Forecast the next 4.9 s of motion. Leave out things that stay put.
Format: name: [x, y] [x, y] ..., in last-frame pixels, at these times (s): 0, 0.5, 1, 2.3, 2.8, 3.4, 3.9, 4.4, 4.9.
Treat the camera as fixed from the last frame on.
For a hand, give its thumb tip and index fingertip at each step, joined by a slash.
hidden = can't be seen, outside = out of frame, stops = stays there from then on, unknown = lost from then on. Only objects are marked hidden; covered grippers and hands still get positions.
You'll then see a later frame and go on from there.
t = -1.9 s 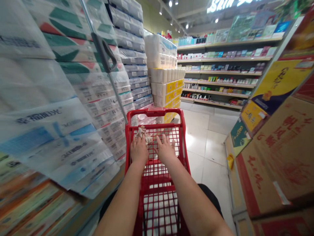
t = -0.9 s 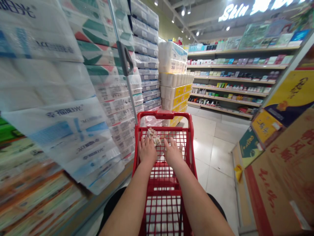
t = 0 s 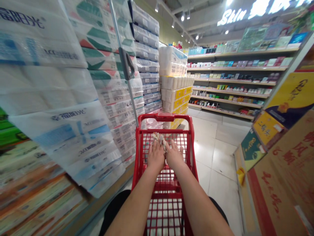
small patterned cleaning cloth: [159, 140] [156, 139] [154, 145] [158, 142] [151, 140] [158, 141] [149, 139] [160, 141] [158, 141]
left hand: [159, 151]/[159, 141] [162, 149]/[160, 142] [151, 147]/[153, 144] [155, 154]/[162, 142] [153, 153]/[157, 141] [155, 153]/[159, 142] [153, 152]/[155, 139] [155, 153]/[161, 142] [159, 151]/[162, 143]

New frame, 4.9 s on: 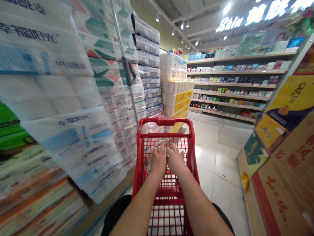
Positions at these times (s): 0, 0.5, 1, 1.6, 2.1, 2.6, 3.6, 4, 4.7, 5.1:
small patterned cleaning cloth: [160, 145] [150, 143] [159, 146] [149, 144] [155, 145] [164, 145] [151, 143] [152, 142] [163, 145] [162, 149]
left hand: [160, 155]/[164, 147] [151, 153]/[153, 144] [156, 155]/[161, 147] [152, 153]/[155, 144] [155, 154]/[158, 146] [159, 154]/[163, 147] [154, 154]/[157, 145] [153, 154]/[157, 145] [162, 157]/[168, 149] [163, 148]/[161, 139]

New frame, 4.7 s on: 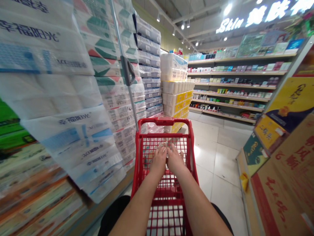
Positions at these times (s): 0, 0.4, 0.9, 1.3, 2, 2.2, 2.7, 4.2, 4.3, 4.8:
small patterned cleaning cloth: [163, 146] [163, 149] [167, 146] [172, 149] [175, 142] [177, 146] [169, 146] [165, 149] [172, 146] [180, 144]
left hand: [163, 157]/[168, 149] [164, 148]/[162, 139] [160, 159]/[159, 151] [162, 153]/[160, 155] stops
right hand: [168, 158]/[166, 149] [167, 159]/[165, 144] [170, 150]/[168, 143] [173, 157]/[172, 144] [172, 152]/[170, 144] [176, 152]/[175, 143] [170, 156]/[167, 146] [168, 154]/[162, 149] [172, 153]/[167, 145] [178, 151]/[176, 141]

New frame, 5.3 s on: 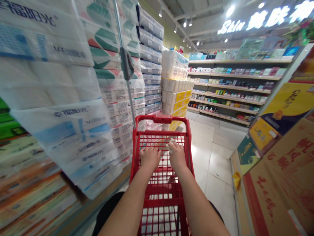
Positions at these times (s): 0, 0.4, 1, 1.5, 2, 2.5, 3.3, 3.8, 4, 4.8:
small patterned cleaning cloth: [172, 143] [171, 147] [163, 149] [167, 146] [175, 141] [173, 142] [170, 143] [164, 147] [174, 143] [165, 147]
right hand: [172, 152]/[166, 145] [173, 152]/[169, 145] [167, 155]/[161, 149] [165, 153]/[163, 146] [174, 149]/[169, 141] [174, 149]/[171, 139] [171, 151]/[165, 142] [167, 155]/[160, 147] [175, 151]/[169, 143] [168, 155]/[164, 143]

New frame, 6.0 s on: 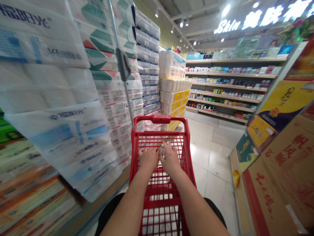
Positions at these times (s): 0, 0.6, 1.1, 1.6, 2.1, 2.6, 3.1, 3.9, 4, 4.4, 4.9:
small patterned cleaning cloth: [163, 148] [173, 144] [172, 146] [162, 153] [167, 150] [175, 145] [164, 145] [165, 142] [171, 139] [176, 137] [168, 139]
right hand: [165, 153]/[165, 141] [173, 150]/[170, 141] [174, 154]/[167, 146] [167, 158]/[162, 154] [170, 156]/[165, 148] [175, 152]/[171, 143] [169, 153]/[164, 145] [169, 155]/[162, 146] [172, 153]/[166, 144] [174, 145]/[170, 137] [170, 148]/[165, 142]

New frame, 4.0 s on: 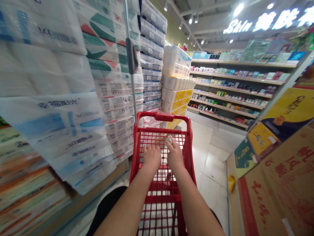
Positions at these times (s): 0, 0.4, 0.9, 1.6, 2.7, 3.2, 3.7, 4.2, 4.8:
small patterned cleaning cloth: [169, 140] [174, 138] [165, 139] [162, 141] [151, 139] [164, 136] [159, 138] [160, 137] [162, 138]
left hand: [158, 151]/[158, 150] [158, 150]/[158, 148] [155, 152]/[155, 148] [153, 154]/[154, 149] [152, 158]/[154, 149] [153, 155]/[154, 149] stops
right hand: [168, 154]/[162, 144] [171, 146]/[168, 138] [166, 148]/[162, 142] [163, 150]/[160, 143] [155, 145]/[153, 133] [163, 140]/[161, 138] [156, 142]/[157, 134] [160, 143]/[156, 137] [162, 144]/[157, 137]

